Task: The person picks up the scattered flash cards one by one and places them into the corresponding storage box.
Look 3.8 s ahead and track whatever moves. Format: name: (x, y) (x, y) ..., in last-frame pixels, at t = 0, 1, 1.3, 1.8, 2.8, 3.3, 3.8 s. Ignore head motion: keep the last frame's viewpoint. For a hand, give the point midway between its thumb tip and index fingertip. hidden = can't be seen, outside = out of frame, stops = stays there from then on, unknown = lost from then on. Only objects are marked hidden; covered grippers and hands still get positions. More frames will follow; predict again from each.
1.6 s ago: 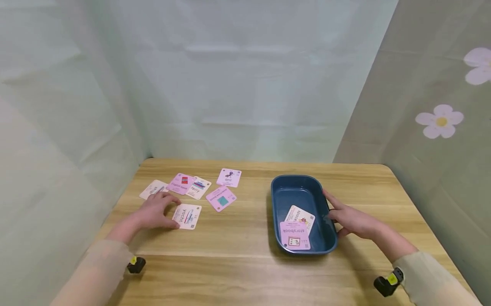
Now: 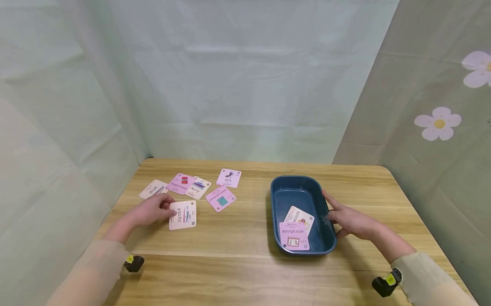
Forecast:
cream yacht flash card: (183, 215) (182, 212) (183, 208) (188, 199) (203, 188) (210, 188) (220, 186)
left hand: (166, 211) (162, 207) (163, 203) (167, 196) (181, 187) (188, 185) (197, 184)

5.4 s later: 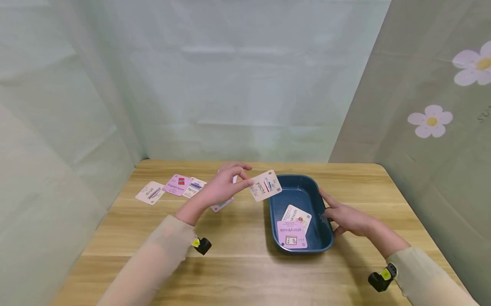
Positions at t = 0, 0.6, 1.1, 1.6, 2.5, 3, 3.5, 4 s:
cream yacht flash card: (265, 185) (277, 184) (288, 186) (293, 195) (296, 199) stops
left hand: (242, 184) (254, 182) (266, 180) (276, 186) (280, 193) (283, 185) (288, 178) (281, 171)

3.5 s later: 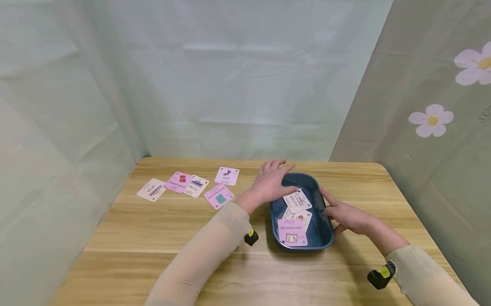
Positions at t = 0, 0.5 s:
left hand: (289, 176) (282, 169)

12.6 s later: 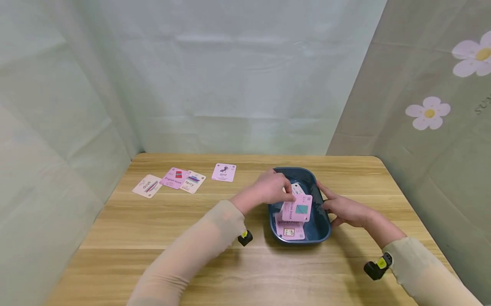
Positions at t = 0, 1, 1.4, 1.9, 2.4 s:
pink flash card with teal exercise book: (297, 208) (301, 219) (302, 221) (302, 221) (302, 227)
left hand: (284, 200) (290, 212) (290, 214) (291, 212) (291, 207)

